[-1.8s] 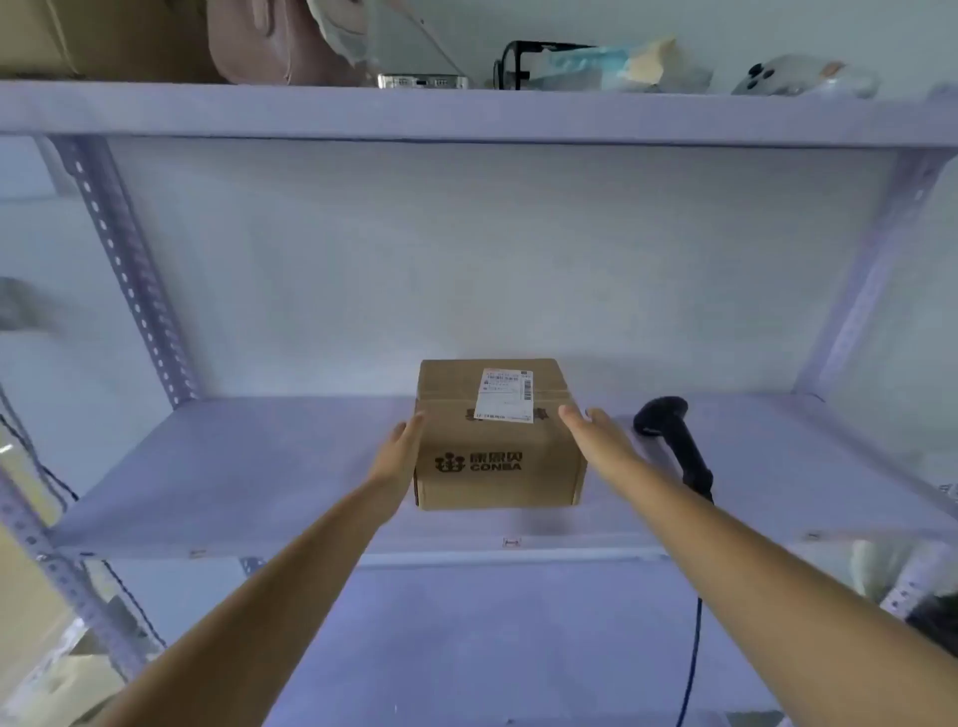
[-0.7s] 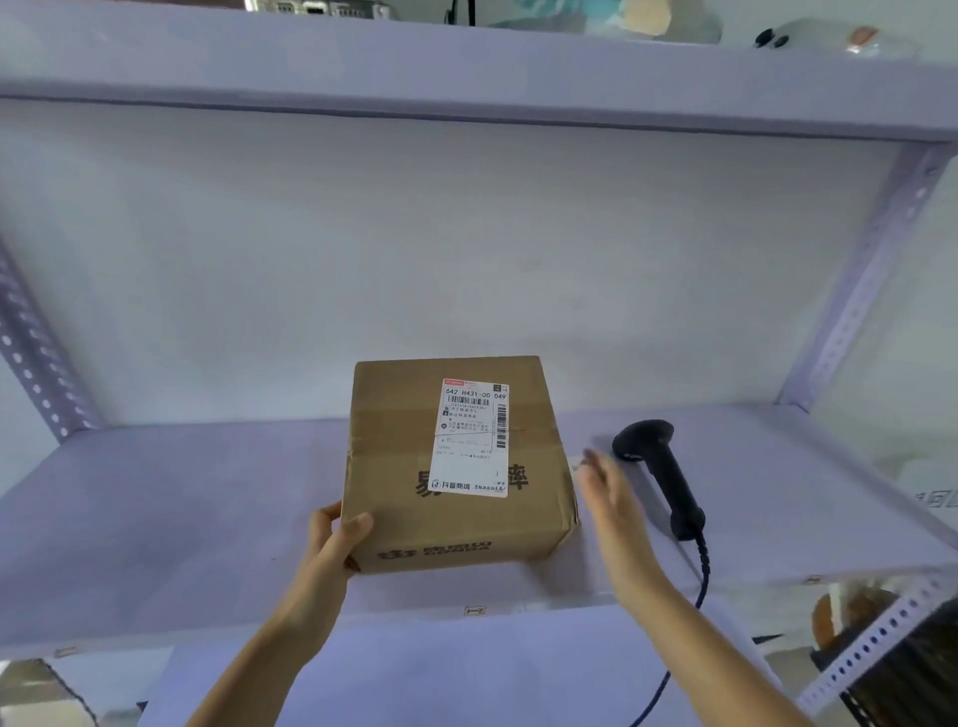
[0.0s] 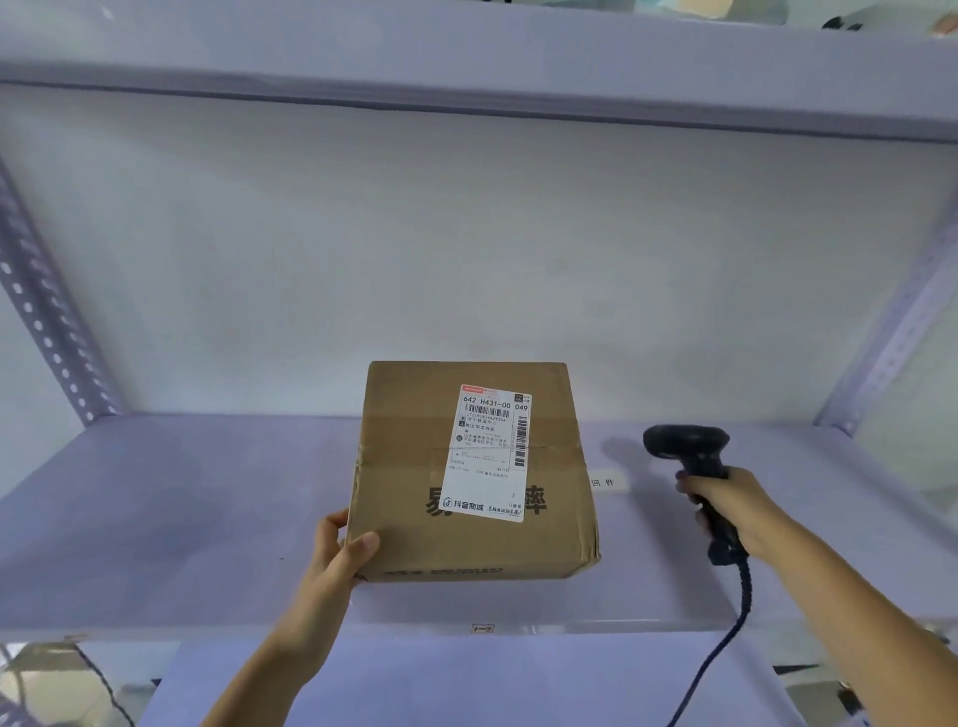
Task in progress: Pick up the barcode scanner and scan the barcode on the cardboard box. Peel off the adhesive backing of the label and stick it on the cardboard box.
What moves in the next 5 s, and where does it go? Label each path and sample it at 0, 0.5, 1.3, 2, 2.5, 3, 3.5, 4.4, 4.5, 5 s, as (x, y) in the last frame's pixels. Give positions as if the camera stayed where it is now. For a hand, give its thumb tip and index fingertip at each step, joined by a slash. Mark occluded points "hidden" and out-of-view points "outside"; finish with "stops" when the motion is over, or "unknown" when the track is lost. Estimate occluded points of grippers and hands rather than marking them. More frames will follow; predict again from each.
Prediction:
black barcode scanner: (704, 480) (671, 442) (621, 455) (715, 459) (684, 494) (687, 493) (682, 478) stops
left hand: (370, 537)/(374, 521) (369, 540)/(374, 520) (370, 543)/(372, 517) (368, 533)/(374, 513) (368, 532)/(375, 512) (371, 532)/(375, 513) (376, 521)/(386, 505) (325, 489)/(372, 491) (300, 496)/(332, 477) (303, 533)/(333, 517)
right hand: (681, 492)/(685, 495) (657, 476)/(654, 471) (634, 483)/(645, 496) (689, 441)/(698, 454) (664, 479)/(676, 494) (662, 473)/(681, 495) (557, 480)/(547, 447) (627, 455)/(613, 443) (616, 477)/(603, 459) (596, 485)/(587, 483)

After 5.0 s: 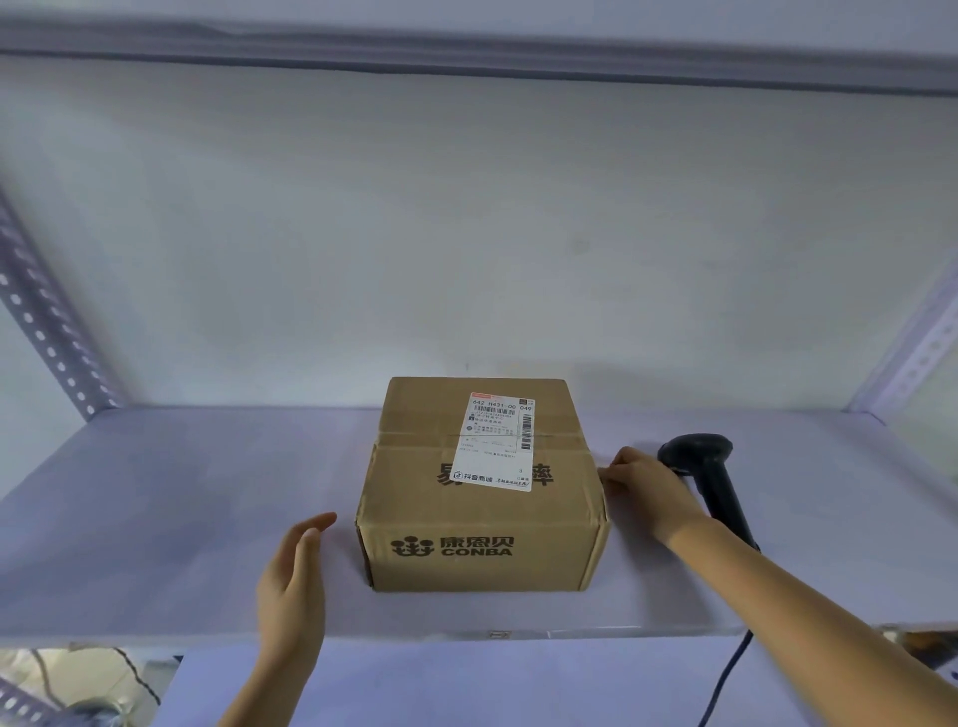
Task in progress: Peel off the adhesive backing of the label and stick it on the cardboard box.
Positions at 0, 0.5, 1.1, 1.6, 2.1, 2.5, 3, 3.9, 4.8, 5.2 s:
white label with Chinese characters: (603, 472) (605, 474) (606, 475) (613, 475) (592, 424) (522, 444) (491, 434) (510, 462) (495, 480) (472, 466)
left hand: (308, 537)/(340, 519) (313, 541)/(341, 526) (314, 561)/(340, 531) (314, 563)/(340, 529) (332, 490)/(355, 474) (485, 461)/(508, 483) (467, 463)/(475, 493) (471, 511)/(475, 527) (476, 494)/(489, 501) (482, 484)/(487, 497)
right hand: (615, 480)/(604, 477) (623, 471)/(616, 482) (617, 481)/(614, 486) (637, 471)/(634, 483) (600, 436)/(607, 435) (522, 456)/(504, 454) (522, 470)/(533, 396) (491, 484)/(503, 517) (490, 484)/(504, 466) (480, 487)/(484, 499)

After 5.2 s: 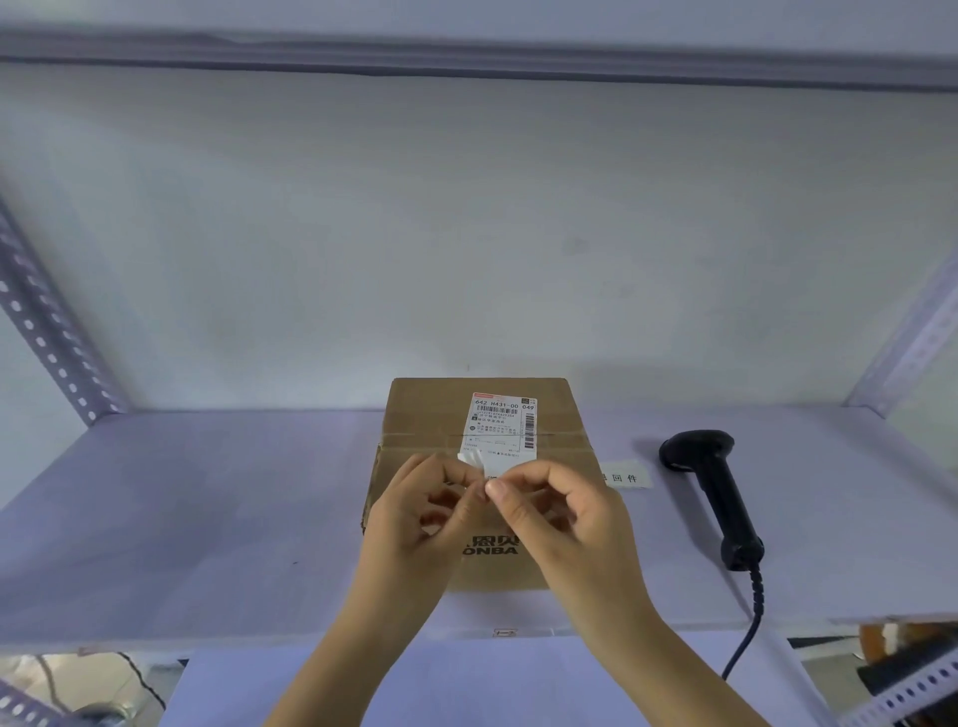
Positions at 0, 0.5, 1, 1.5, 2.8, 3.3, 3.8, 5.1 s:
white label with Chinese characters: (482, 466) (491, 468) (523, 441) (507, 456) (522, 407) (507, 390) (494, 369) (493, 385)
curled label backing paper: (469, 459) (469, 462) (306, 474) (270, 536) stops
left hand: (487, 484)/(493, 496) (483, 489)/(484, 505) (300, 482)/(296, 495) (258, 538)/(256, 557) (516, 435)/(530, 460) (466, 409)/(462, 439) (467, 370)/(456, 391) (483, 403)/(486, 374)
right hand: (486, 486)/(490, 498) (499, 475)/(492, 489) (557, 436)/(544, 448) (552, 451)/(537, 465) (533, 453)/(518, 448) (549, 385)/(554, 398) (520, 364)/(522, 380) (509, 401)/(486, 379)

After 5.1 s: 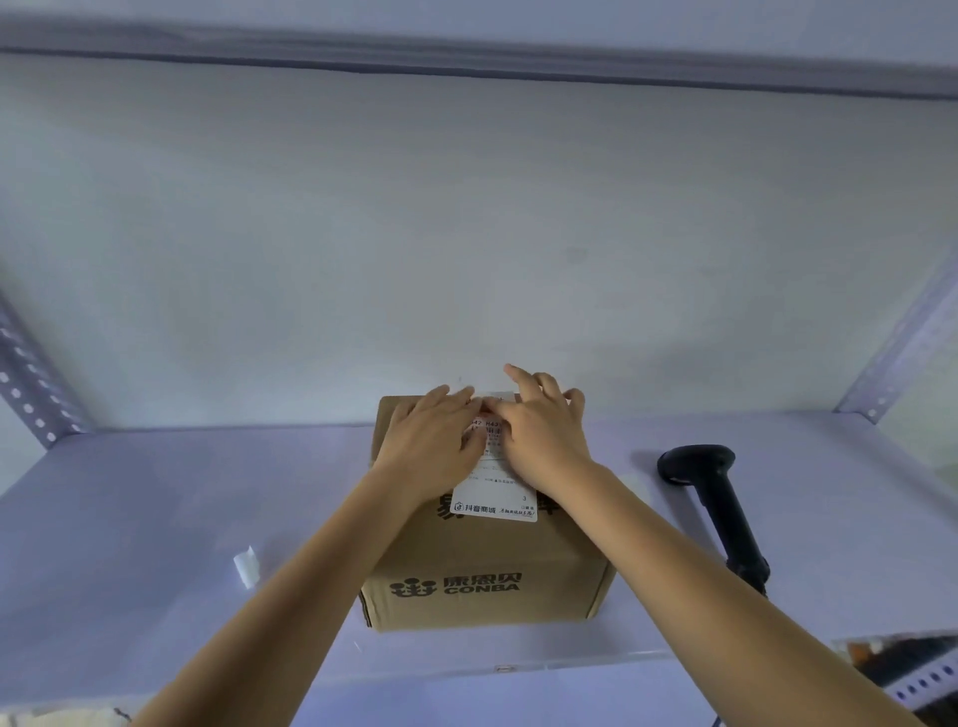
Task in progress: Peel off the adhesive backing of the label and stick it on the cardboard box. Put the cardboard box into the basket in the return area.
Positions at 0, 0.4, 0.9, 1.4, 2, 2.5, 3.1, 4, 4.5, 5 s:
brown cardboard box: (482, 514) (482, 514) (484, 517) (488, 523) (473, 499) (607, 645) outside hidden hidden outside
white label with Chinese characters: (488, 402) (482, 401) (488, 407) (490, 413) (496, 375) (665, 491) outside hidden hidden outside
left hand: (478, 422)/(480, 390) (465, 416)/(452, 392) (416, 515)/(406, 472) (449, 586)/(395, 473) (419, 652)/(334, 460) outside/(431, 563) outside unknown
right hand: (505, 419)/(480, 395) (518, 412)/(503, 386) (554, 552)/(561, 455) (539, 565)/(575, 434) (508, 659)/(607, 460) outside/(851, 642) outside unknown

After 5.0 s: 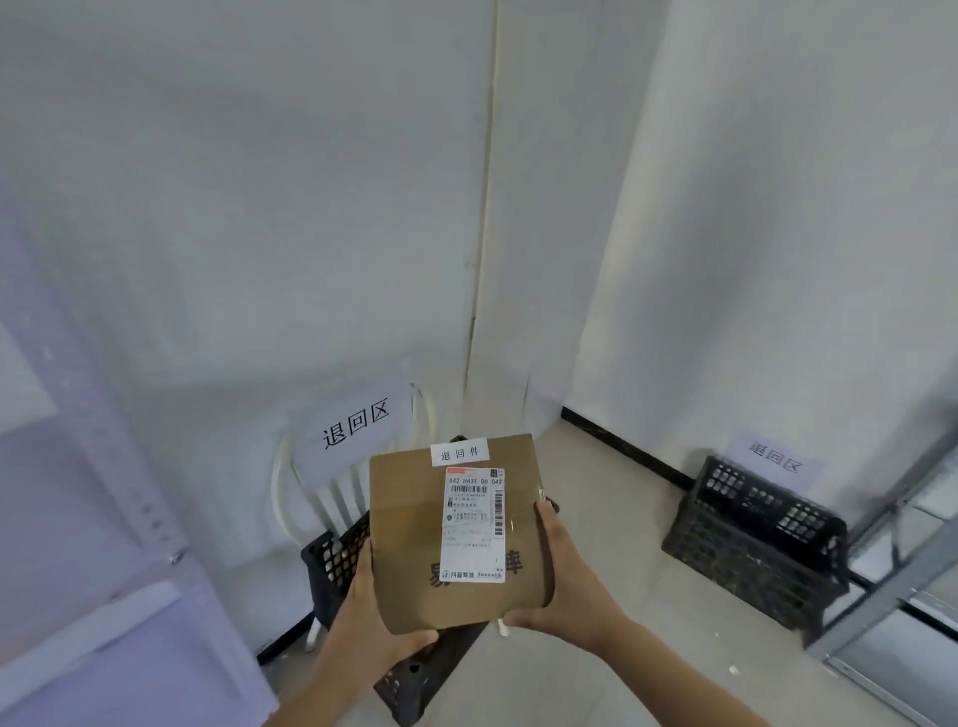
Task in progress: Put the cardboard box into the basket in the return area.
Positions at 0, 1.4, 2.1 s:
brown cardboard box: (458, 532) (442, 541) (431, 546)
white label with Chinese characters: (460, 453) (417, 505) (409, 511)
left hand: (444, 630)/(363, 529) (465, 587)/(397, 577) (452, 587)/(383, 583)
right hand: (498, 619)/(542, 491) (489, 563)/(464, 499) (477, 568)/(454, 505)

